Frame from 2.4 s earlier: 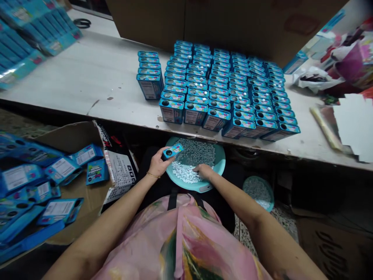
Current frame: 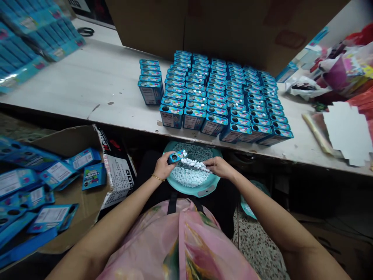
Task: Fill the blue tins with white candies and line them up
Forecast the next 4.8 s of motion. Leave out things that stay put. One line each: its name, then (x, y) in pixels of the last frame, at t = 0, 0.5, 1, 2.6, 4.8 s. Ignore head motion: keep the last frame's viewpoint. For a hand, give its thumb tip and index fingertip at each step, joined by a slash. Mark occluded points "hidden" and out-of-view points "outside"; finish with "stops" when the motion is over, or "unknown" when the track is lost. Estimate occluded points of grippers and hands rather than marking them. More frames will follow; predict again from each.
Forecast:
metal scoop: (196, 165) (191, 161) (202, 161) (198, 171) (187, 173)
blue candy tin: (177, 157) (183, 160) (180, 158) (144, 102) (148, 99)
left hand: (176, 162)/(176, 153) (178, 165)/(183, 155) (179, 164)/(178, 155) (146, 108)/(140, 99) (152, 212)/(163, 191)
right hand: (206, 169)/(200, 166) (202, 162)/(199, 161) (216, 164)/(208, 163) (207, 174)/(201, 171) (196, 176)/(192, 173)

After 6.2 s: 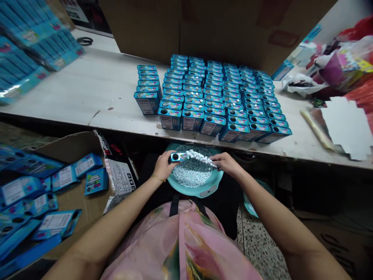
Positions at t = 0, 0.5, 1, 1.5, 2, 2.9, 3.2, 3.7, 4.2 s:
metal scoop: (202, 158) (195, 160) (188, 167) (192, 169) (192, 162) (186, 173) (195, 165) (194, 162) hidden
blue candy tin: (179, 157) (188, 160) (176, 158) (175, 155) (185, 163) (175, 155) (178, 156) (183, 160) (177, 159)
left hand: (179, 162)/(176, 154) (185, 164)/(185, 157) (176, 163)/(172, 155) (176, 161)/(172, 153) (182, 167)/(183, 159) (176, 161)/(172, 154) (177, 161)/(175, 154) (181, 165)/(181, 157) (176, 164)/(173, 156)
right hand: (211, 164)/(205, 161) (205, 158)/(203, 156) (194, 172)/(191, 172) (203, 172)/(198, 171) (200, 163)/(198, 161) (198, 178)/(192, 175) (208, 171)/(200, 169) (205, 162)/(201, 162) unknown

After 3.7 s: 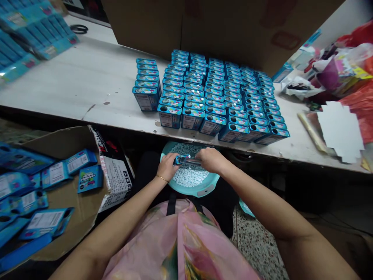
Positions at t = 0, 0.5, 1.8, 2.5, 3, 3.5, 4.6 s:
metal scoop: (193, 161) hidden (194, 160) (193, 165) (188, 171) (190, 174) (183, 177)
blue candy tin: (182, 159) (175, 158) (181, 157) (172, 159) (137, 117) (145, 108) (145, 108)
blue candy tin: (90, 178) (90, 178) (90, 178) (90, 178) hidden hidden (146, 183)
left hand: (179, 164)/(180, 156) (175, 163)/(172, 155) (179, 162)/(178, 155) (171, 165)/(169, 156) (138, 121)/(132, 114) (103, 129)/(88, 119) (137, 180)/(143, 167)

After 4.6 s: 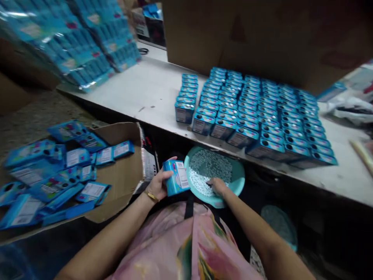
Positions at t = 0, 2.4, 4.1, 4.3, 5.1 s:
metal scoop: (203, 182) hidden (205, 175) (205, 176) (216, 167)
blue candy tin: (177, 177) (191, 163) (198, 158) (196, 156) (201, 165)
left hand: (173, 172)/(177, 162) (190, 168)/(187, 159) (195, 165)/(192, 155) (194, 163)/(190, 154) (197, 169)/(201, 161)

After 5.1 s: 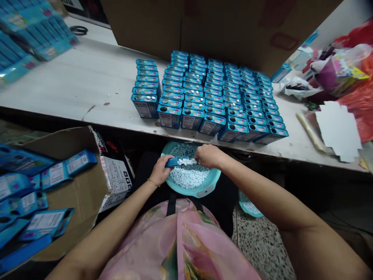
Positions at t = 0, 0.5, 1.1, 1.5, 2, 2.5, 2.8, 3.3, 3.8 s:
metal scoop: (189, 162) (199, 160) (185, 172) (194, 164) (189, 161) (202, 161) (189, 169) (191, 172) (191, 174)
blue candy tin: (175, 163) (173, 159) (171, 155) (175, 159) (176, 161) (169, 162) (165, 164) (143, 122) (146, 114)
left hand: (172, 167)/(174, 158) (169, 166)/(168, 157) (168, 164)/(164, 155) (172, 165)/(170, 156) (173, 167)/(174, 158) (162, 169)/(161, 159) (157, 169)/(158, 159) (142, 132)/(134, 121) (123, 127)/(109, 117)
right hand: (201, 159)/(198, 159) (210, 163)/(204, 163) (199, 176)/(192, 176) (206, 166)/(199, 168) (201, 160)/(198, 160) (213, 166)/(206, 164) (201, 171)/(195, 169) (201, 173)/(196, 174) (199, 176)/(195, 176)

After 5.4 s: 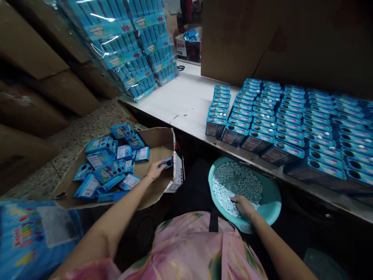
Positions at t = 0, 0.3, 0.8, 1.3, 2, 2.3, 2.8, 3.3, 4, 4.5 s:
metal scoop: (230, 199) (230, 200) (229, 192) (235, 186) (255, 187) (251, 184) (248, 179) (248, 179) (248, 180) (243, 180)
blue candy tin: (166, 163) (169, 168) (163, 175) (150, 158) (238, 181) (237, 181) (222, 166) (221, 165) (233, 175) (226, 168)
left hand: (166, 164)/(166, 160) (169, 166)/(167, 158) (168, 179)/(169, 170) (165, 167)/(157, 155) (237, 185)/(238, 176) (236, 185)/(238, 177) (227, 172)/(223, 163) (224, 170)/(220, 162) (233, 178)/(235, 170) (228, 173)/(226, 164)
right hand: (237, 203)/(229, 202) (238, 203)/(231, 203) (238, 202)/(231, 198) (247, 197)/(241, 191) (273, 194)/(260, 190) (269, 189)/(260, 186) (259, 191)/(254, 190) unknown

